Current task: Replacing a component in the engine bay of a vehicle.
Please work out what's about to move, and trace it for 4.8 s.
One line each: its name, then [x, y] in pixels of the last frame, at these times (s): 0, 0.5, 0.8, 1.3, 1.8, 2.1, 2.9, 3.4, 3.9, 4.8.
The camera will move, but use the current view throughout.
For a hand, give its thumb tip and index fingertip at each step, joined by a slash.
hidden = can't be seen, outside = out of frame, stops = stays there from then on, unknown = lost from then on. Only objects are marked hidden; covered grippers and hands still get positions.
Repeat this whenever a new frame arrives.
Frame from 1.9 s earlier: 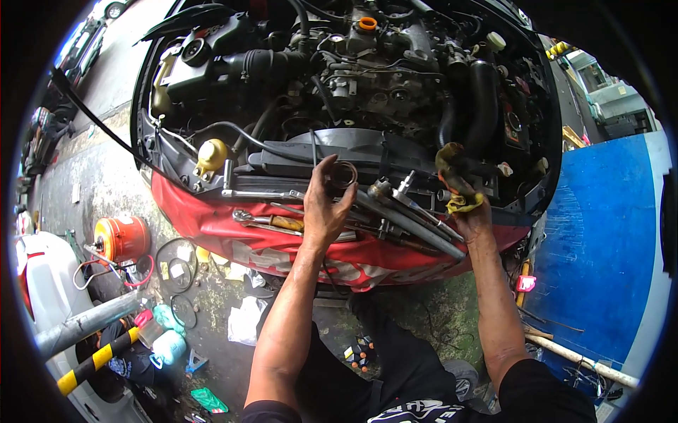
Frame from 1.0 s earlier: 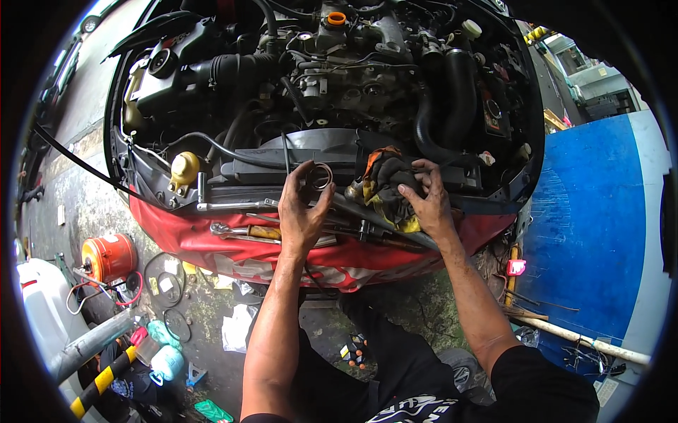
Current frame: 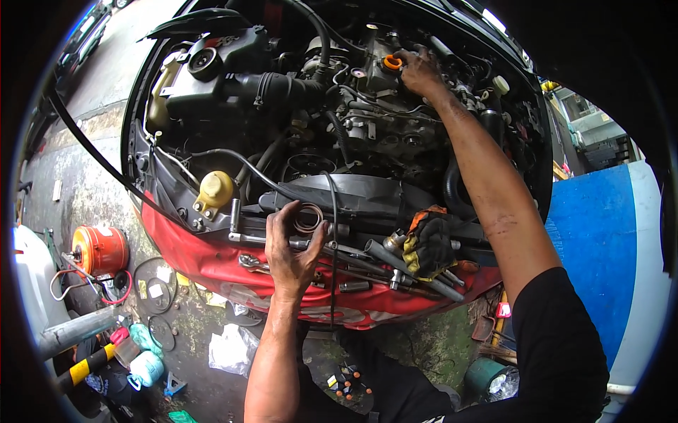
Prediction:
brown ring-shaped oil seal: [307, 218] [289, 213] [272, 213] [192, 249] [190, 297] [184, 300] [190, 288] [200, 284] [209, 278] [226, 273]
left hand: [322, 223]/[300, 201] [300, 216]/[277, 196] [287, 218]/[257, 196] [213, 247]/[179, 242] [204, 299]/[167, 294] [204, 306]/[171, 296] [208, 295]/[175, 283] [216, 290]/[184, 277] [225, 284]/[193, 271] [235, 282]/[214, 268]
right hand: [405, 67]/[396, 52] [404, 68]/[397, 53] [410, 65]/[407, 42] [279, 156]/[266, 92] [194, 312]/[168, 256] [195, 311]/[173, 267] [221, 284]/[191, 284] [232, 287]/[203, 283] [235, 277]/[215, 274] [256, 282]/[230, 272]

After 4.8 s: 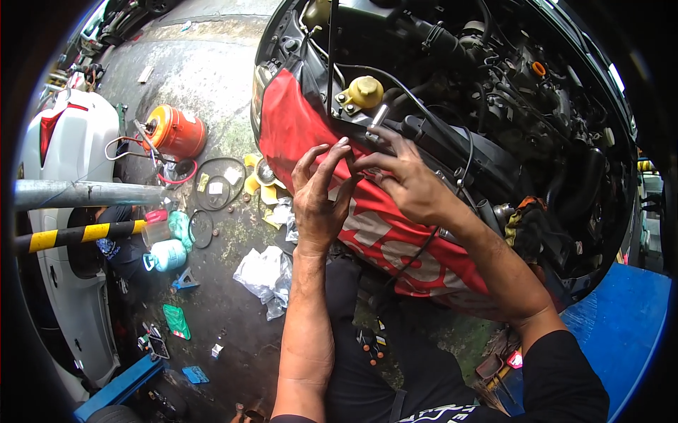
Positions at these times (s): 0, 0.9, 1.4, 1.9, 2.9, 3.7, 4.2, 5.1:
brown ring-shaped oil seal: [351, 162] [364, 153] [368, 150] [380, 144] [504, 179] [502, 181] [520, 199] [529, 218]
dirty black, yellow and orange rag: [529, 226] [529, 226] [529, 226] [529, 226] [547, 266] [532, 245] [553, 240] [553, 240]
left hand: [350, 177]/[347, 147] [370, 171]/[352, 135] [375, 169]/[358, 131] [388, 159]/[372, 124] [501, 193]/[505, 162] [503, 182]/[499, 168] [517, 194]/[512, 187] [517, 233]/[527, 199]
right hand: [375, 184]/[356, 162] [390, 181]/[375, 155] [393, 181]/[376, 158] [492, 209]/[507, 183] [555, 265]/[557, 263] [544, 256]/[550, 245] [526, 221]/[531, 210] [543, 229]/[527, 211]

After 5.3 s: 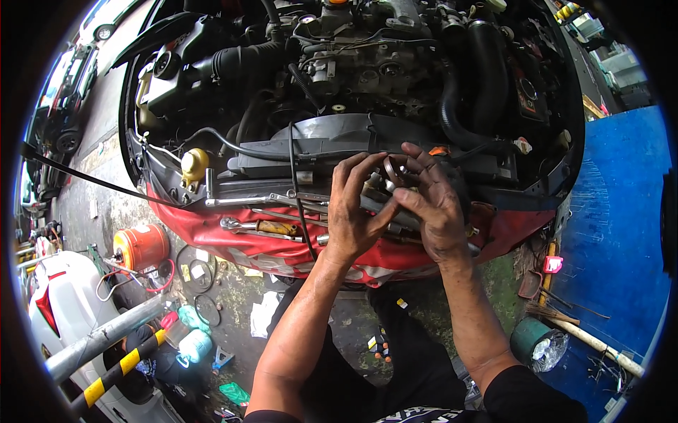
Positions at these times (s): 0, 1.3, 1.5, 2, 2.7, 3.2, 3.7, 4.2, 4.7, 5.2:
brown ring-shaped oil seal: [393, 172] [394, 187] [396, 188] [398, 183] [405, 184] [408, 189] stops
left hand: [394, 196]/[382, 157] [364, 171]/[398, 175] [370, 168]/[403, 176] [372, 169]/[404, 169] [379, 174]/[411, 176] [377, 177]/[408, 178] [377, 178]/[405, 179] [376, 175]/[412, 183] [387, 185]/[406, 172] [381, 182]/[407, 173]
right hand: [401, 189]/[405, 149] [393, 207]/[398, 167] [398, 209]/[398, 169] [395, 204]/[407, 165] [404, 206]/[409, 164] [400, 208]/[410, 170] [397, 208]/[408, 171] [398, 211]/[407, 172] stops

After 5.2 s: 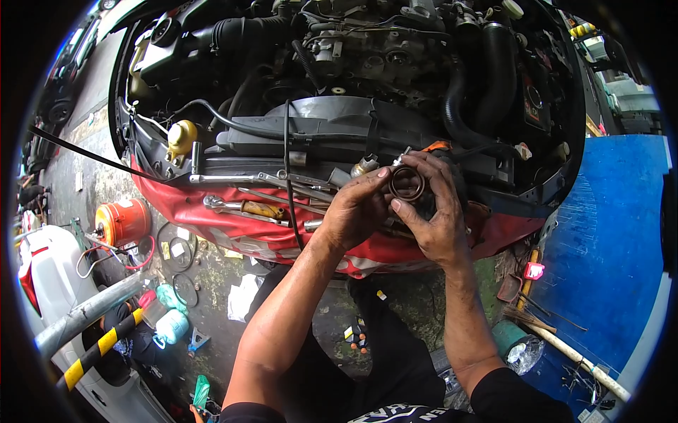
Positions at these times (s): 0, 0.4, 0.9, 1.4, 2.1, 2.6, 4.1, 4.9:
right hand: [400, 202]/[409, 159] [404, 203]/[418, 158] [402, 203]/[414, 158] [400, 200]/[409, 155] [406, 201]/[408, 157] [413, 198]/[404, 158] [396, 202]/[410, 163] [411, 205]/[414, 164]

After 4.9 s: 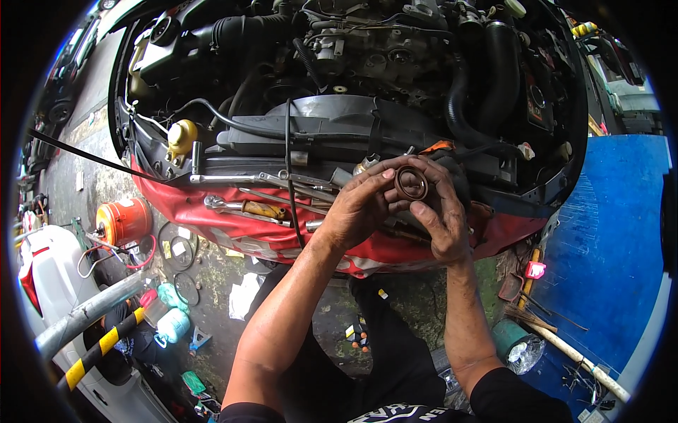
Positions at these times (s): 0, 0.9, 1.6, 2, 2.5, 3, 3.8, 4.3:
right hand: [414, 206]/[416, 164] [396, 206]/[416, 162] [397, 203]/[415, 163] [400, 209]/[412, 166] [405, 208]/[411, 171] stops

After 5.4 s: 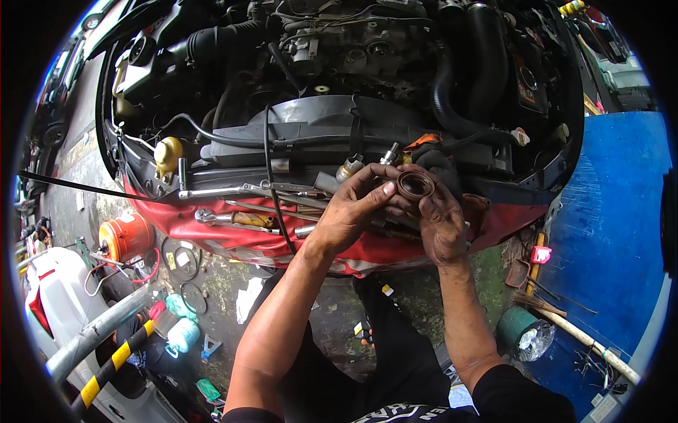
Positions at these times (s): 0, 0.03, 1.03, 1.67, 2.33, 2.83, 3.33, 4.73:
brown ring-shaped oil seal: [415, 184] [416, 184] [401, 190] [400, 183] [408, 183] [400, 181] [400, 176] [407, 173]
left hand: [389, 184]/[398, 177] [390, 185]/[398, 176] [376, 185]/[397, 165] [377, 176]/[395, 163] [406, 198]/[406, 169] [408, 200]/[397, 168] [409, 200]/[388, 162] [391, 184]/[393, 160]
right hand: [425, 200]/[411, 167] [424, 201]/[412, 166] [402, 210]/[407, 165] [397, 208]/[409, 163] [400, 207]/[415, 165] [393, 207]/[408, 163] [394, 200]/[409, 159] [402, 191]/[414, 157]

